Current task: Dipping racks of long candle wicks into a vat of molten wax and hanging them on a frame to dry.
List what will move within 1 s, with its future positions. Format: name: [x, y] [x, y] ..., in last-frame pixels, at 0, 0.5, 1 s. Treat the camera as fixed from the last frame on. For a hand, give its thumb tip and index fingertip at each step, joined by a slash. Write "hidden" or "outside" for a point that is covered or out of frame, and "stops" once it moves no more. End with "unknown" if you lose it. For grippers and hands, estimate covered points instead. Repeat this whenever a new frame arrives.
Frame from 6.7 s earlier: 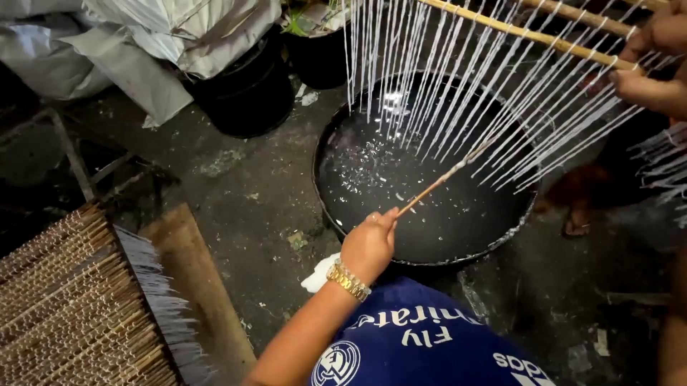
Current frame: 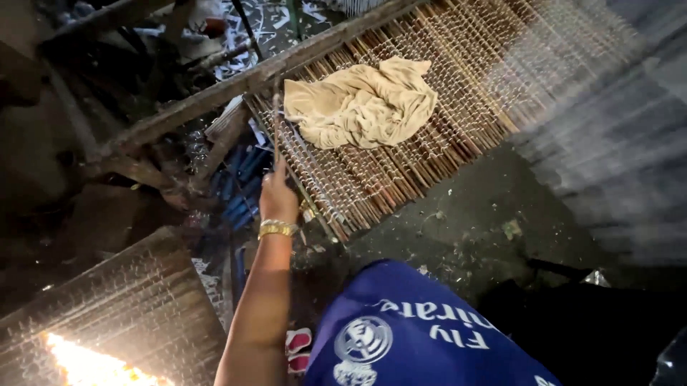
wax-coated wooden stick: [277, 127] [275, 153] [254, 178]
left hand: [280, 190]/[285, 160] [297, 166]/[285, 172] [300, 216]/[293, 212]

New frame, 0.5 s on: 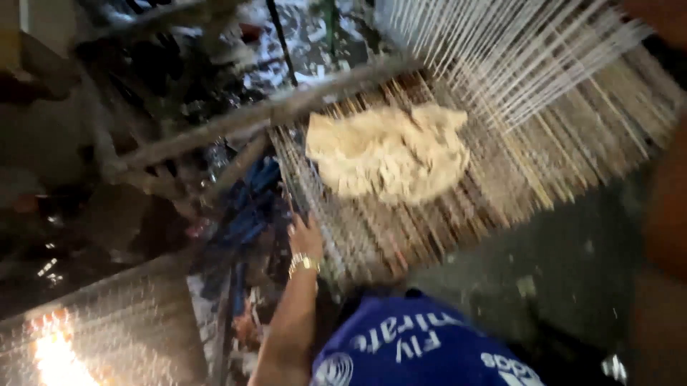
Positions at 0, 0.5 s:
wax-coated wooden stick: [289, 193] [263, 212]
left hand: [309, 212]/[296, 213] [306, 261]/[299, 253]

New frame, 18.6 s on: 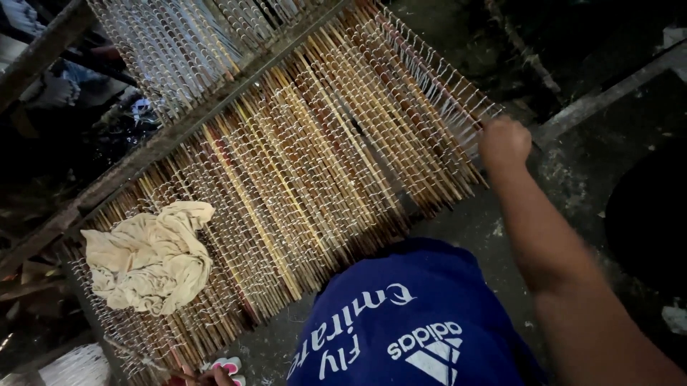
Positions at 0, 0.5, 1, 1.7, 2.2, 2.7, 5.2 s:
bunch of wick rods, one pink: [438, 73] [438, 77] [433, 70] [431, 69] [439, 76] [435, 72] outside
right hand: [483, 134]/[492, 137] [474, 139]/[479, 139] [488, 115]/[481, 103] [483, 125]/[472, 104] [469, 131]/[466, 119] [475, 127]/[459, 115] outside

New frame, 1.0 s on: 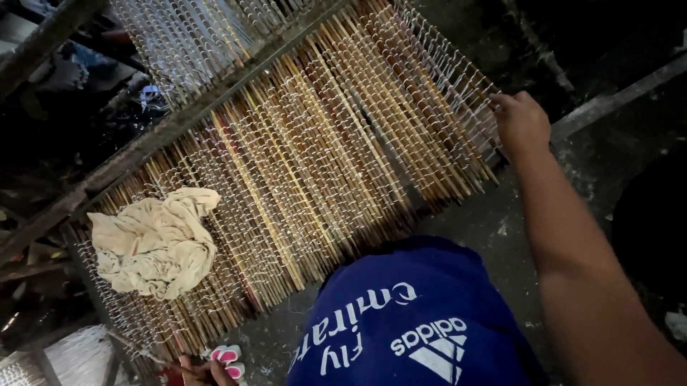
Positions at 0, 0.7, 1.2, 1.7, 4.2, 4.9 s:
wax-coated wooden stick: hidden [148, 355] [148, 352] [149, 351] hidden outside
bunch of wick rods, one pink: [445, 62] [444, 61] [452, 69] [448, 65] outside outside
right hand: [500, 110]/[493, 98] [495, 120]/[484, 98] [479, 127]/[478, 114] [486, 122]/[471, 109] outside outside

